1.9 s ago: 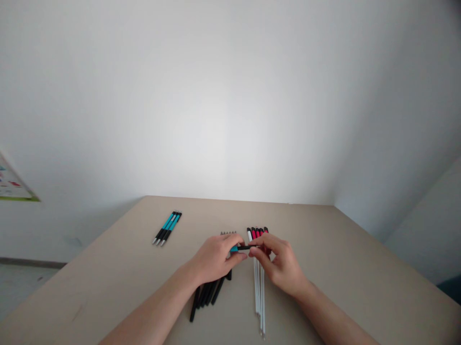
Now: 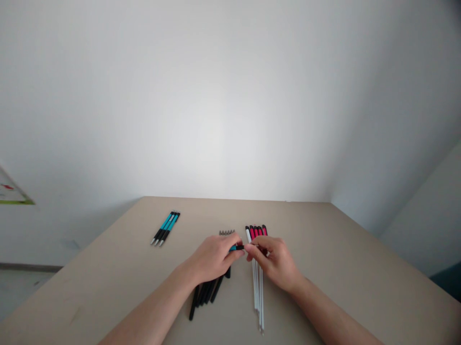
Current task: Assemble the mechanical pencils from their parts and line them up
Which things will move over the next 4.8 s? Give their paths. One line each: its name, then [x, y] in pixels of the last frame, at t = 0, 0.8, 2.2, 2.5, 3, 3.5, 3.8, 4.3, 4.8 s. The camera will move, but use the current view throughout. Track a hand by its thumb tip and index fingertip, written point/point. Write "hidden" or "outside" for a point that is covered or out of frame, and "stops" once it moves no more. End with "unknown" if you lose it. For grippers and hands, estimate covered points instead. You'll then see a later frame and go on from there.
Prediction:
turquoise and black mechanical pencil: [235, 247] [235, 248] [235, 248] [234, 248] [234, 248] [235, 249] [232, 240] [225, 227] [223, 227]
left hand: [242, 251]/[241, 251] [242, 251]/[239, 255] [241, 254]/[242, 247] [240, 254]/[240, 249] [240, 252]/[239, 248] [240, 252]/[238, 253] [235, 240]/[232, 248] [228, 227]/[227, 237] [229, 227]/[228, 235]
right hand: [246, 247]/[248, 258] [248, 244]/[252, 260] [246, 246]/[249, 257] [246, 246]/[248, 256] [245, 251]/[244, 250] [245, 245]/[254, 262] [249, 240]/[246, 243] [244, 243]/[238, 242] [242, 246]/[238, 246]

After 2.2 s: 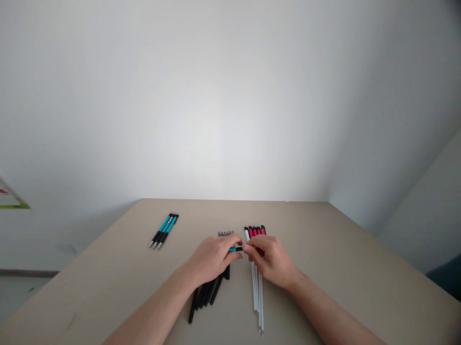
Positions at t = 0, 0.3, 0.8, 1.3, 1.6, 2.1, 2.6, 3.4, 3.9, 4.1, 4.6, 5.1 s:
turquoise and black mechanical pencil: [234, 249] [233, 249] [233, 249] [234, 250] [231, 241] [224, 228] [222, 228] [223, 228] [219, 230] [221, 229] [222, 227] [225, 231]
black rubber grip sleeve: [228, 273] [228, 273] [228, 273] [228, 273] [228, 273] [228, 273] [228, 273] [228, 273] [228, 273] [227, 270] [231, 274] [247, 235]
left hand: [240, 254]/[241, 248] [239, 255]/[239, 250] [239, 253]/[238, 249] [239, 253]/[237, 254] [234, 241]/[232, 249] [227, 228]/[226, 238] [228, 228]/[227, 236] [227, 227]/[223, 240] [226, 227]/[224, 233] [225, 226]/[224, 235] [225, 225]/[222, 238] [228, 229]/[224, 241]
right hand: [245, 247]/[248, 257] [245, 247]/[247, 257] [244, 252]/[243, 250] [244, 246]/[253, 262] [248, 240]/[245, 243] [243, 243]/[237, 242] [242, 247]/[237, 247] [243, 247]/[238, 251] [242, 253]/[234, 255] [237, 270]/[226, 277] [235, 274]/[229, 279] [249, 238]/[241, 235]

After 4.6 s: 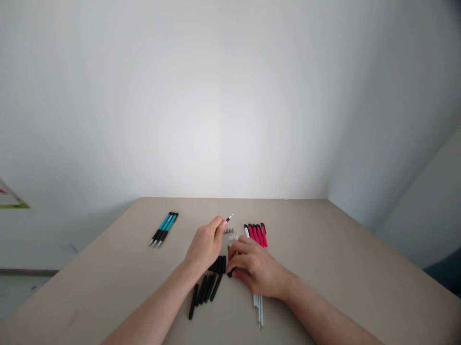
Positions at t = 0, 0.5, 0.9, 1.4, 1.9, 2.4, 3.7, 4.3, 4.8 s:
turquoise and black mechanical pencil: [222, 225] [225, 229] [230, 236] [231, 238] [228, 240] [228, 241] [229, 248] [223, 241] [227, 244]
black rubber grip sleeve: [230, 271] [246, 233] [251, 228] [248, 231] [245, 233] [242, 235] [247, 243] [270, 228] [251, 232]
left hand: [225, 223]/[222, 235] [228, 227]/[224, 239] [234, 235]/[229, 247] [234, 237]/[231, 249] [234, 241]/[237, 238] [234, 244]/[237, 237] [242, 250]/[233, 256] [238, 242]/[225, 255] [238, 243]/[228, 254]
right hand: [235, 271]/[229, 276] [249, 235]/[240, 232] [255, 225]/[253, 224] [253, 226]/[251, 226] [250, 231]/[248, 229] [248, 234]/[246, 234] [240, 246]/[241, 249] [261, 230]/[259, 230] [254, 227]/[251, 226]

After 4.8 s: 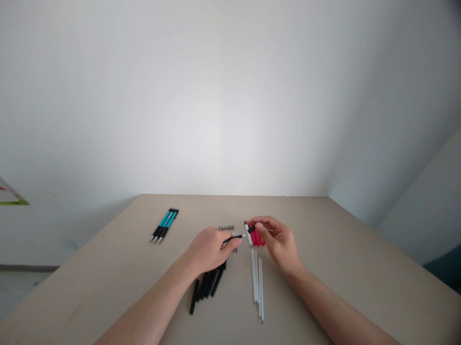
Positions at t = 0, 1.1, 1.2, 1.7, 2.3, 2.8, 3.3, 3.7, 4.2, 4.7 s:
turquoise and black mechanical pencil: [228, 241] [229, 239] [229, 240] [232, 238] [232, 241] [233, 241] [235, 244] [223, 229] [224, 225] [220, 219]
black rubber grip sleeve: [252, 228] [244, 234] [242, 236] [242, 235] [238, 239] [238, 240] [240, 243] [230, 227] [229, 221] [225, 216]
left hand: [239, 239]/[229, 251] [240, 239]/[231, 248] [240, 239]/[232, 247] [239, 238]/[240, 242] [243, 244]/[239, 241] [241, 244]/[238, 245] [245, 247]/[240, 247] [231, 230]/[229, 237] [226, 223]/[222, 235] [223, 219]/[223, 228]
right hand: [256, 224]/[252, 222] [250, 229]/[249, 232] [248, 231]/[247, 234] [248, 237]/[243, 233] [245, 239]/[241, 240] [245, 240]/[245, 249] [244, 237]/[253, 256] [254, 223]/[248, 239] [245, 230]/[237, 229] [236, 238]/[230, 228]

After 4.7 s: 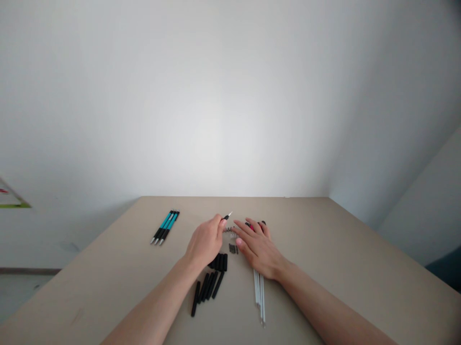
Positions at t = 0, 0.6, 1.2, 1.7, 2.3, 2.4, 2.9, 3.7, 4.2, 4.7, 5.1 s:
turquoise and black mechanical pencil: [221, 221] [222, 222] [225, 222] [224, 223] [225, 230] [227, 232] [229, 234] [229, 238] stops
black rubber grip sleeve: [225, 218] [227, 218] [230, 218] [229, 219] [233, 226] [234, 228] [237, 231] [235, 235] stops
silver cone tip: [233, 229] [233, 229] [234, 229] [239, 224] [248, 225] [248, 224] [246, 227] [242, 233] stops
left hand: [224, 221]/[224, 230] [225, 221]/[225, 231] [228, 222]/[226, 232] [228, 223]/[225, 232] [231, 229]/[230, 237] [232, 230]/[231, 239] [234, 233]/[232, 242] [239, 239]/[240, 238] stops
right hand: [237, 240]/[231, 230] [237, 241]/[230, 231] [237, 240]/[231, 232] [240, 234]/[236, 225] [251, 225]/[247, 226] [252, 225]/[247, 222] [250, 224]/[246, 225] [245, 233]/[241, 231] [245, 234]/[241, 235] [244, 232]/[245, 242] [245, 236]/[242, 235]

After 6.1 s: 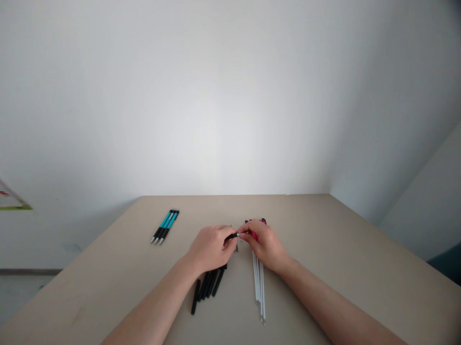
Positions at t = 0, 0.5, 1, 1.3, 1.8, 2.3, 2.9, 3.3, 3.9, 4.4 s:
turquoise and black mechanical pencil: [226, 239] [227, 237] [229, 237] [230, 237] [228, 236] [237, 222] stops
black rubber grip sleeve: [232, 236] [232, 235] [234, 236] [236, 235] [236, 233] [250, 222] stops
left hand: [235, 237]/[234, 243] [237, 238]/[235, 241] [234, 238]/[234, 244] [234, 238]/[235, 243] [235, 234]/[232, 242] [215, 212]/[214, 230] [215, 212]/[213, 228] [217, 211]/[211, 235] [216, 211]/[212, 225] [218, 212]/[215, 227]
right hand: [243, 233]/[239, 235] [243, 235]/[239, 235] [241, 234]/[241, 238] [241, 234]/[241, 239] [244, 229]/[250, 243] [258, 218]/[264, 235] [258, 217]/[264, 235] [257, 219]/[259, 233] [256, 220]/[264, 238] [257, 221]/[265, 238]

